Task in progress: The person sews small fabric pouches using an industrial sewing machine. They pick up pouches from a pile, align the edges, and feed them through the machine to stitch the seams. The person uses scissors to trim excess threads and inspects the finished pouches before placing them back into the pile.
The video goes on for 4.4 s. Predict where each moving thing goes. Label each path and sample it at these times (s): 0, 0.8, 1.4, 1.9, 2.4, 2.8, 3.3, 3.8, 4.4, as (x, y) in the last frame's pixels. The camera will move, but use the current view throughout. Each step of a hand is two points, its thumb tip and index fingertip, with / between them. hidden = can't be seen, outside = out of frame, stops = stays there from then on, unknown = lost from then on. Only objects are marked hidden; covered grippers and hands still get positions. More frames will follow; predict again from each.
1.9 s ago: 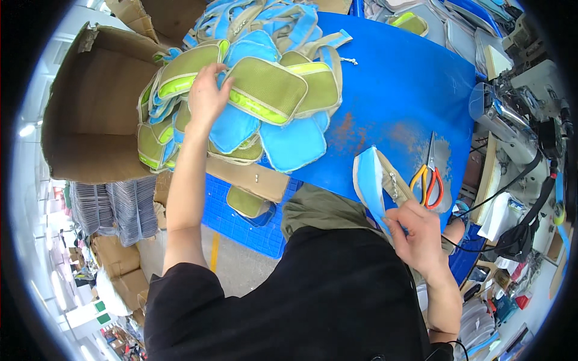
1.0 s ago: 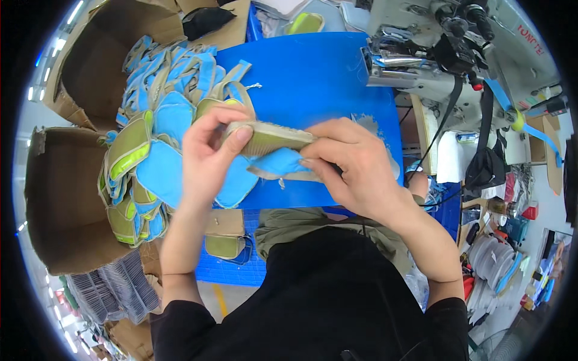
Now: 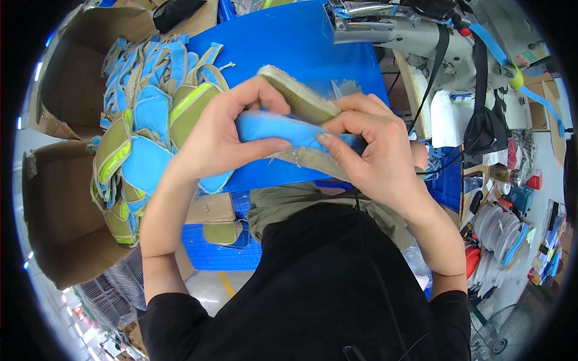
olive pouch panel with neon stripe and blue lining: (303, 97) (297, 112) (300, 110) (312, 119) (303, 122) (299, 124) (293, 126) (328, 125) (365, 125)
blue and khaki zippered fabric loop: (298, 140) (293, 151) (291, 148) (299, 148) (300, 152) (299, 154) (296, 159) (315, 162) (307, 82)
left hand: (287, 146)/(278, 123) (272, 134)/(268, 120) (269, 132)/(266, 121) (278, 122)/(271, 120) (277, 138)/(265, 140) (271, 140)/(257, 146) (268, 145)/(255, 150) (293, 123)/(278, 117) (307, 30)/(307, 21)
right hand: (330, 139)/(333, 134) (326, 148)/(330, 142) (328, 146)/(332, 144) (330, 149)/(334, 142) (331, 154)/(345, 153) (329, 153)/(354, 157) (329, 154)/(357, 162) (342, 159)/(334, 152) (343, 71)/(323, 60)

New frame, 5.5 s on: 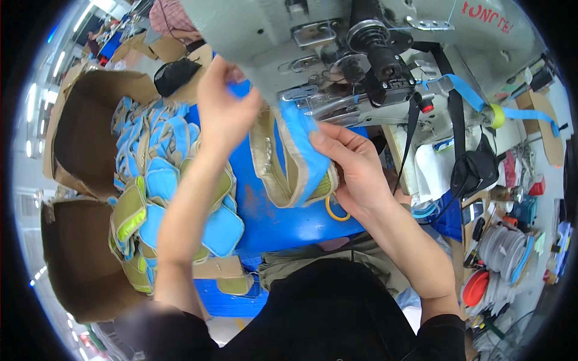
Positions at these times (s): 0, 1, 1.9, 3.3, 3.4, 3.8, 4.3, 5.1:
olive pouch panel with neon stripe and blue lining: (325, 183) (315, 160) (318, 183) (317, 179) (315, 169) (320, 166) (320, 161) (321, 153)
blue and khaki zippered fabric loop: (294, 155) (291, 148) (295, 173) (297, 177) (296, 176) (299, 177) (299, 172) (301, 166)
left hand: (271, 85)/(256, 73) (284, 149)/(286, 144) (292, 228)/(306, 214) (302, 227)/(313, 216) (301, 227)/(311, 217) (303, 227)/(312, 218) (309, 228)/(318, 215) (289, 138)/(297, 127)
right hand: (315, 137)/(305, 130) (326, 168)/(323, 155) (310, 138)/(312, 138) (309, 180)/(298, 186) (306, 176)/(299, 184) (312, 168)/(319, 149) (310, 173)/(307, 155) (322, 202)/(326, 173)

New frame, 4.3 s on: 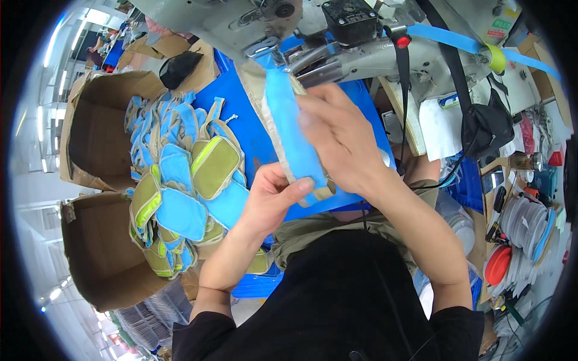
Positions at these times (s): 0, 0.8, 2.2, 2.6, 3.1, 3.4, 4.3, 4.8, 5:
olive pouch panel with neon stripe and blue lining: (309, 115) (310, 108) (295, 111) (301, 100) hidden hidden hidden (283, 92) (286, 91)
blue and khaki zippered fabric loop: (289, 128) (291, 123) (267, 130) (285, 118) (289, 111) (284, 107) (285, 105) (257, 107) (263, 112)
left hand: (304, 185)/(314, 173) (276, 96)/(285, 87) (264, 99)/(255, 85) (295, 127)/(292, 108) (291, 126)/(296, 105) (288, 104)/(287, 89) (287, 106)/(286, 92) (271, 92)/(257, 79) (280, 101)/(270, 87)
right hand: (298, 127)/(296, 111) (315, 157)/(320, 129) (301, 127)/(306, 119) (300, 121)/(302, 108) (303, 123)/(305, 111) (294, 103)/(298, 92) (294, 100)/(301, 88) (278, 108)/(293, 99) (278, 106)/(292, 96)

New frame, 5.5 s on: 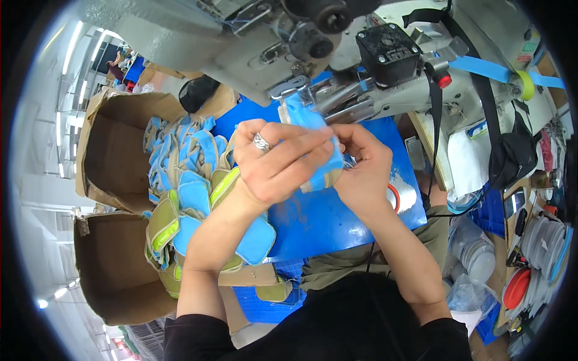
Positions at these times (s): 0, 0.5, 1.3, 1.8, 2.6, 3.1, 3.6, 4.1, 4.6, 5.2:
olive pouch panel with neon stripe and blue lining: hidden hidden hidden hidden (320, 154) (329, 141) (321, 139) (312, 136) (328, 129) (320, 134)
blue and khaki zippered fabric loop: (318, 149) (319, 159) (321, 166) (318, 163) (285, 167) (302, 165) (315, 159) (275, 145) (307, 146) (309, 148)
left hand: (316, 158)/(324, 147) (313, 145)/(320, 133) (316, 164)/(323, 140) (318, 155)/(320, 128) (302, 136)/(300, 132) (317, 166)/(308, 144) (319, 153)/(315, 129) (286, 121)/(278, 109) (293, 128)/(308, 124) (321, 126)/(320, 120)
right hand: (321, 154)/(326, 133) (328, 147)/(324, 131) (332, 153)/(323, 134) (329, 148)/(323, 133) (323, 153)/(319, 140) (325, 151)/(320, 136) (321, 139)/(322, 126) (312, 149)/(317, 137) (323, 151)/(325, 137) (326, 142)/(326, 132)

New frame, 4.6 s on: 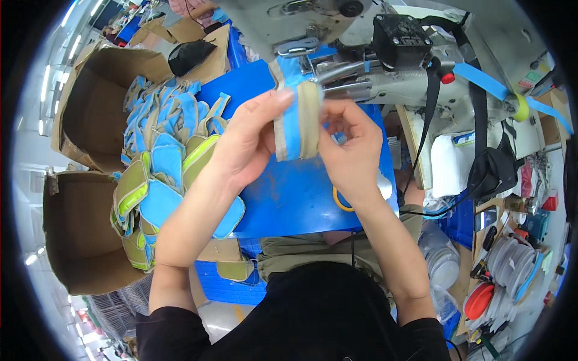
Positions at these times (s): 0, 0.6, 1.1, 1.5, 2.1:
olive pouch panel with neon stripe and blue lining: (321, 104) (312, 107) (305, 110) hidden hidden
blue and khaki zippered fabric loop: (296, 117) (298, 119) (281, 115) (294, 117) (299, 134)
left hand: (287, 95)/(302, 96) (315, 99)/(314, 94) (283, 78)/(301, 90) (308, 105)/(305, 89) (317, 103)/(310, 85)

